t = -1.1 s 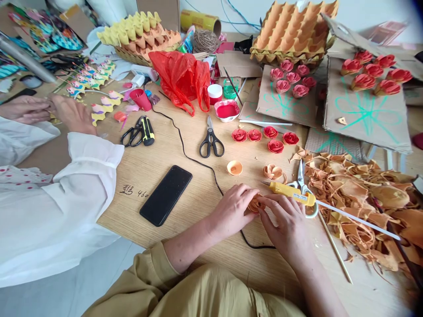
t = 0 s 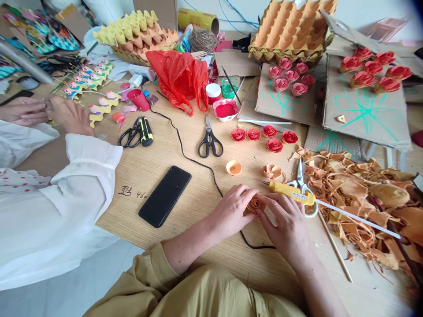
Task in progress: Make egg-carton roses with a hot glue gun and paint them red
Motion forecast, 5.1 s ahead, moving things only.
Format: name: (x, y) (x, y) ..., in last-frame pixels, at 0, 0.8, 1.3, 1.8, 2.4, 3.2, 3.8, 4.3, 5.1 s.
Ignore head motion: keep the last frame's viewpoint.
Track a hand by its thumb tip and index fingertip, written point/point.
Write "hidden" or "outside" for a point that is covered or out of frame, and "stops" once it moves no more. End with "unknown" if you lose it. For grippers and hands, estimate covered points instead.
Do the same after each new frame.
yellow hot glue gun: (291, 193) (291, 193) (291, 193) (291, 193) (293, 197) (293, 197) (294, 197) (310, 197) (332, 199)
layered orange egg-carton rose: (254, 204) (252, 205) (252, 204) (252, 205) (251, 199) (247, 197) stops
left hand: (254, 211)/(260, 195) (252, 211)/(261, 197) (253, 212)/(261, 194) (252, 211)/(261, 196) (251, 209)/(255, 189) (247, 206)/(251, 189) (236, 178)/(241, 171) (248, 203)/(251, 189) (248, 199)/(251, 181)
right hand: (259, 207)/(256, 199) (256, 206)/(254, 203) (258, 208)/(255, 200) (256, 207)/(253, 202) (290, 205)/(290, 196) (287, 208)/(299, 209) (290, 208)/(300, 209) (309, 212)/(314, 205) (328, 218)/(321, 208)

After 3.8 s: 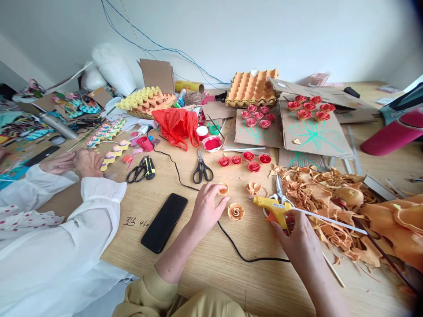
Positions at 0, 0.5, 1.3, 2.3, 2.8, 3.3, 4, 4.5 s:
yellow hot glue gun: (276, 209) (285, 205) (297, 204) (305, 204) (304, 205) (306, 203) (305, 203) (279, 204)
layered orange egg-carton rose: (236, 211) (237, 211) (235, 211) (235, 211) (235, 207) (237, 191) (235, 190) (234, 190)
orange egg-carton petal piece: (254, 188) (254, 188) (254, 188) (254, 188) (254, 188) (254, 188) (249, 189) (243, 218)
left hand: (225, 197)/(227, 190) (238, 219)/(238, 206) (236, 215)/(236, 198) (219, 193)/(222, 179) (238, 213)/(243, 201) (245, 197)/(248, 185) (241, 194)/(246, 196) (236, 219)/(237, 223)
right hand: (273, 218)/(284, 219) (283, 217)/(291, 213) (294, 219)/(293, 213) (299, 217)/(300, 214) (297, 217)/(296, 211) (299, 217)/(295, 215) (298, 216)/(293, 214) (280, 216)/(285, 214)

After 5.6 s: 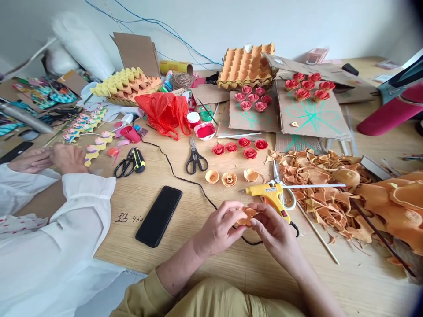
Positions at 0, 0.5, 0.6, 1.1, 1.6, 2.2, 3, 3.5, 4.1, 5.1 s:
orange egg-carton petal piece: (247, 217) (248, 218) (248, 220) (250, 229) (246, 217) (246, 219) (250, 226) stops
left hand: (244, 226)/(247, 218) (245, 220)/(243, 211) (246, 223)/(243, 214) (250, 233)/(247, 224) (243, 223)/(240, 216) (244, 218)/(243, 212) (242, 227)/(248, 223) stops
right hand: (251, 219)/(248, 209) (254, 218)/(249, 216) (255, 217)/(249, 218) (252, 217)/(250, 221) (258, 217)/(252, 212) (254, 218)/(249, 214) (254, 216)/(251, 222) (252, 216)/(248, 219) (255, 229)/(250, 229) (253, 228)/(250, 227)

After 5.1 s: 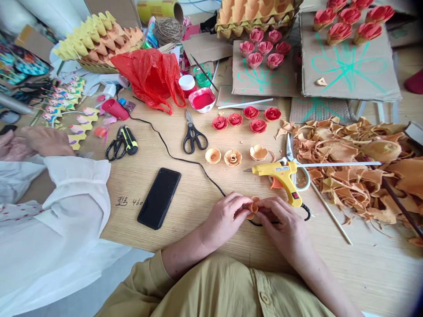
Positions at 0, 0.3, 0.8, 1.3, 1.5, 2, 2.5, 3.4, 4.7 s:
yellow hot glue gun: (281, 173) (281, 173) (281, 173) (281, 173) (281, 173) (281, 173) (281, 173) (282, 174) (292, 198)
orange egg-carton petal piece: (254, 207) (254, 206) (254, 207) (254, 208) (253, 208) (254, 209) (253, 208) (249, 209) (234, 191)
left hand: (248, 210)/(254, 207) (247, 210)/(253, 207) (249, 209)/(251, 210) (248, 211)/(253, 211) (250, 214)/(251, 212) (247, 210)/(251, 212) (252, 214)/(252, 213) (248, 210)/(251, 211) (234, 196)/(234, 191)
right hand: (259, 211)/(255, 210) (260, 211)/(255, 210) (259, 212)/(255, 211) (260, 211)/(254, 211) (260, 211)/(254, 211) (260, 212)/(254, 212) (260, 212)/(257, 213) (278, 190)/(295, 178) (292, 218)/(276, 213)

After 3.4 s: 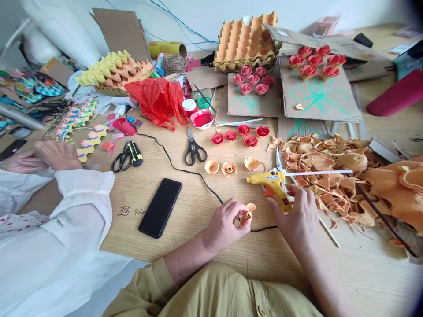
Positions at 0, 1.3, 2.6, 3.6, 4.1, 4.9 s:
yellow hot glue gun: (272, 182) (282, 202) (279, 208) (282, 209) (281, 212) (289, 206)
orange egg-carton petal piece: (245, 215) (231, 197) stops
left hand: (245, 216)/(247, 216) (231, 202)/(231, 197) (231, 203)/(232, 198) (232, 205)/(233, 198) stops
right hand: (271, 197)/(285, 185) (283, 221)/(270, 218) (285, 220)/(274, 226) (287, 222)/(274, 226) (285, 224)/(279, 232) (296, 215)/(279, 220)

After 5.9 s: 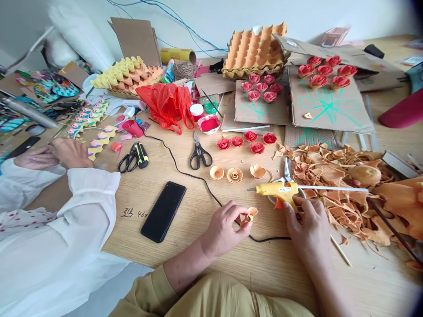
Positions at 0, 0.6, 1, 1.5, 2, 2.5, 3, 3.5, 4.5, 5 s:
orange egg-carton petal piece: (250, 214) (259, 232) (251, 218) (253, 216) (252, 215) (254, 215) (254, 215) (254, 216) (242, 212) (240, 209)
left hand: (246, 221)/(248, 219) (255, 238)/(258, 236) (249, 221)/(251, 220) (252, 220)/(253, 217) (250, 218)/(252, 215) (250, 219)/(255, 218) (250, 220)/(254, 220) (250, 220)/(255, 221) (242, 215)/(245, 215) (240, 212)/(243, 212)
right hand: (285, 203)/(288, 200) (270, 222)/(265, 232) (292, 219)/(291, 227) (264, 221)/(259, 224) (265, 217)/(257, 210) (260, 219)/(254, 217) (259, 222)/(255, 223) (259, 221)/(257, 225) unknown

